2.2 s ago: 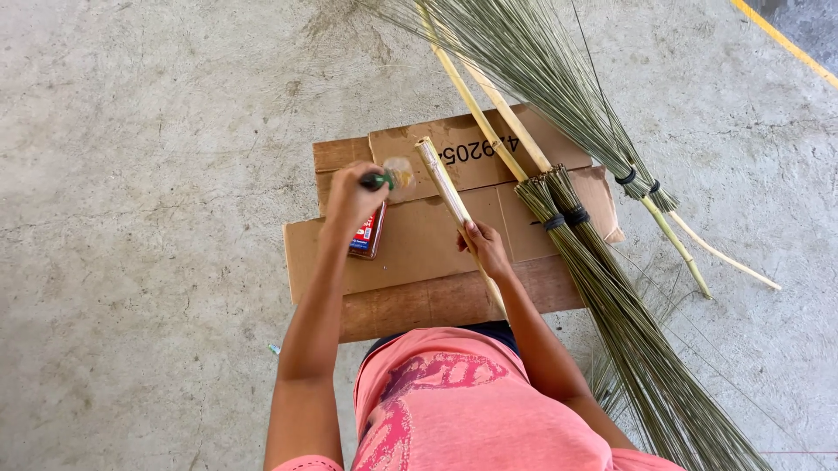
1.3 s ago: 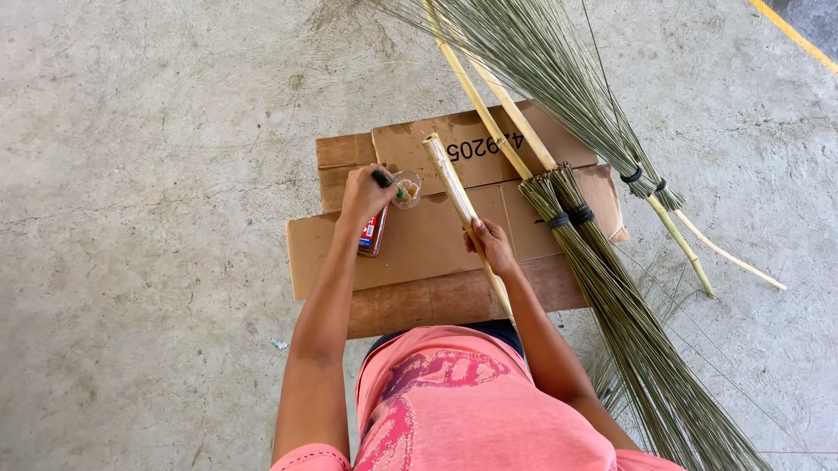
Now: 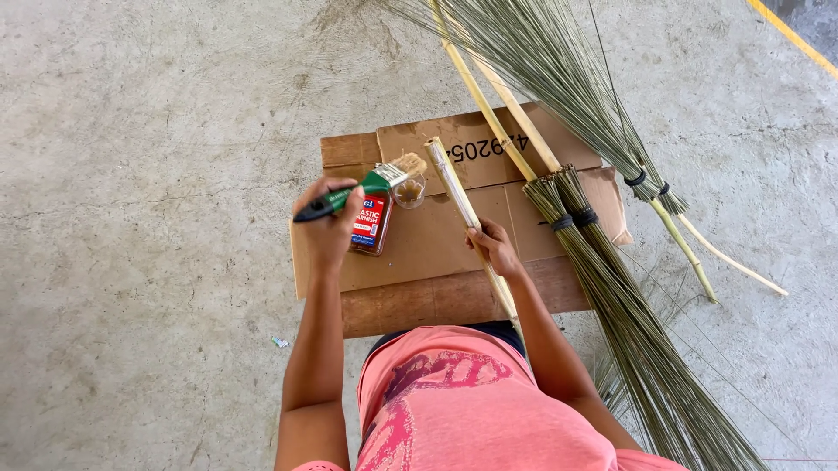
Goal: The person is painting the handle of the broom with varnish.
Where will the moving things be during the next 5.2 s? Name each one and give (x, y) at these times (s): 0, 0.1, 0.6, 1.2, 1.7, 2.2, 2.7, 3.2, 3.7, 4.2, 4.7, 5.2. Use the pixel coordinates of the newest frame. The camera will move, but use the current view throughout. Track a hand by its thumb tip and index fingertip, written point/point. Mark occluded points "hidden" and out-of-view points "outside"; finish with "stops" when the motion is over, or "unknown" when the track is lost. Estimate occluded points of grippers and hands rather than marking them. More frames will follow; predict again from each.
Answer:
green and black paintbrush: (363, 188) (381, 200) (423, 201) (435, 203) (423, 191) (440, 205) (443, 186) (437, 156) (444, 169) (454, 194) stops
broom with pale wooden handle: (481, 239) (480, 241) (477, 238) (474, 242) (475, 240) (485, 230) (487, 222) (487, 223) (492, 224) (497, 226) stops
left hand: (362, 189)/(360, 188) (383, 203)/(378, 199) (432, 213)/(425, 207) (443, 211)/(437, 208) (434, 194)/(428, 192) (448, 212)/(438, 199) (453, 194)/(443, 184) (456, 172)/(444, 163) (459, 178)/(446, 176) (463, 201)/(455, 196) (471, 203)/(462, 198) (470, 201)/(463, 197)
right hand: (471, 225)/(466, 229) (467, 230)/(462, 229) (466, 230)/(465, 219) (463, 237)/(464, 236) (464, 235)/(464, 235) (483, 219)/(474, 223) (472, 203)/(476, 197) (465, 205)/(475, 197) (476, 198)/(479, 197) (502, 188)/(486, 196) (489, 199)/(486, 195) (493, 192)/(481, 200)

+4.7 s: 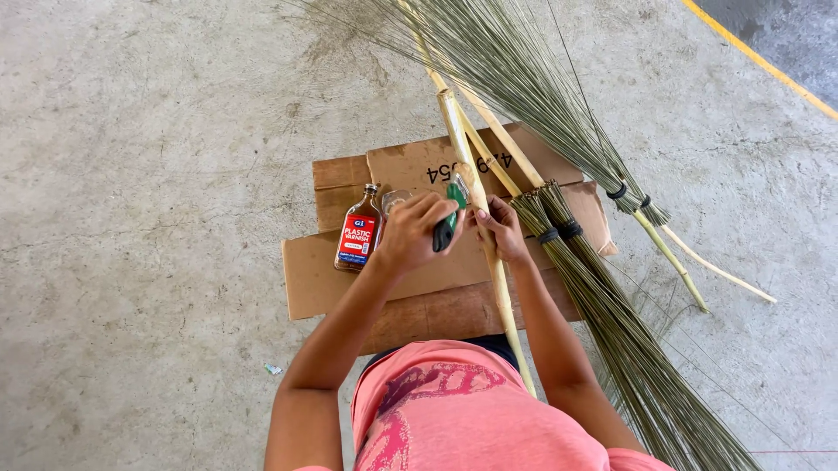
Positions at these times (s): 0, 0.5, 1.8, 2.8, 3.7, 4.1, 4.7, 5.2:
green and black paintbrush: (453, 205) (451, 206) (447, 204) (430, 203) (402, 199) (431, 180) (374, 185) (399, 204)
broom with pale wooden handle: (490, 241) (488, 242) (487, 253) (486, 239) (492, 226) (482, 234) (505, 224) (494, 231)
left hand: (462, 214)/(453, 209) (461, 212)/(453, 208) (457, 211)/(449, 208) (439, 212)/(429, 210) (413, 209)/(408, 202) (466, 190)/(441, 181) (379, 178)/(380, 179) (406, 201)/(399, 200)
right hand: (480, 210)/(477, 207) (484, 204)/(472, 212) (480, 213)/(471, 223) (460, 218)/(467, 204) (463, 196)/(464, 177) (461, 206)/(488, 164) (506, 226)/(492, 245) (490, 231)/(496, 251)

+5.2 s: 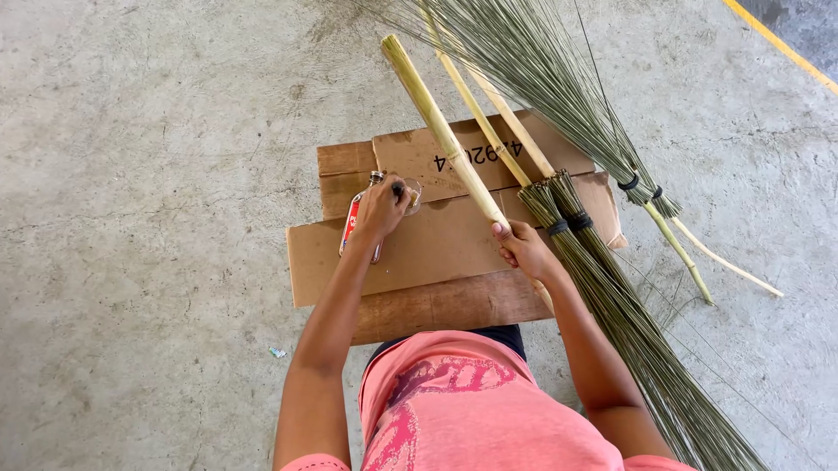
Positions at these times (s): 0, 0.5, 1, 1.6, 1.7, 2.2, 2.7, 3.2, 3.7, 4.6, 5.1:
green and black paintbrush: (401, 192) (399, 191) (385, 189) (408, 178) (395, 165) (378, 180) (402, 195) (403, 199) (413, 196) (447, 177) (444, 177)
broom with pale wooden handle: (498, 221) (506, 226) (490, 233) (474, 232) (470, 231) (466, 233) (464, 228) (466, 227) (473, 224) (493, 210) (493, 211)
left hand: (409, 189)/(401, 188) (407, 187)/(399, 188) (383, 191)/(386, 186) (428, 185)/(415, 176) (415, 176)/(403, 169) (398, 183)/(389, 182) (417, 199)/(406, 196) (411, 202)/(402, 203) (423, 200)/(412, 201) (458, 182)/(448, 179) (455, 180)/(445, 181)
right hand: (494, 222)/(499, 242) (501, 231)/(506, 248) (484, 233)/(489, 248) (465, 239)/(467, 241) (463, 242)/(466, 243) (458, 240)/(454, 231) (456, 235)/(455, 230) (455, 239)/(461, 227) (465, 230)/(465, 223) (499, 200)/(482, 203) (483, 208)/(487, 205)

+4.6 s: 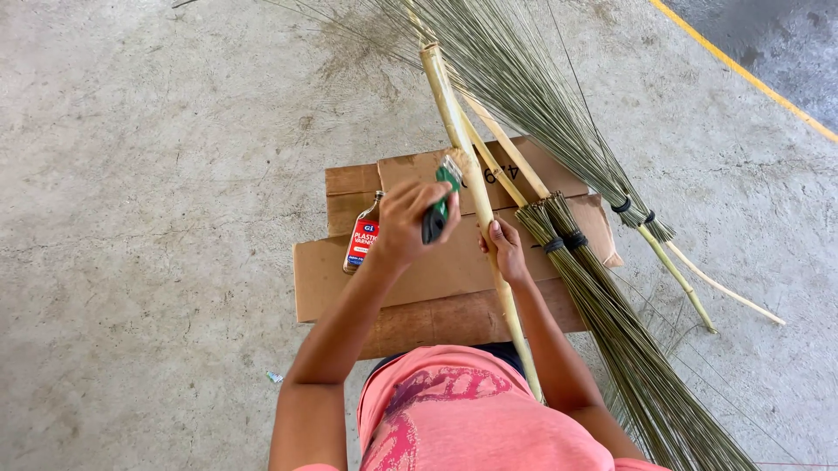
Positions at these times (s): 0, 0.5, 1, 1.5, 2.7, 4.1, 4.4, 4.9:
green and black paintbrush: (444, 191) (441, 192) (434, 171) (430, 156) (416, 163) (407, 208) (405, 210) (384, 213)
broom with pale wooden handle: (488, 230) (489, 230) (480, 226) (478, 231) (486, 226) (471, 231) (472, 231) (476, 237)
left hand: (455, 196)/(445, 193) (452, 194)/(443, 195) (451, 175)/(439, 177) (448, 164)/(436, 160) (427, 170)/(422, 160) (416, 210)/(405, 212) (413, 212)/(406, 207) (382, 208)/(381, 210)
right hand: (494, 220)/(478, 224) (479, 227)/(483, 225) (467, 231)/(477, 227) (463, 233)/(475, 229) (486, 217)/(476, 229) (471, 223)/(460, 225) (473, 224)/(461, 230) (475, 220)/(468, 234)

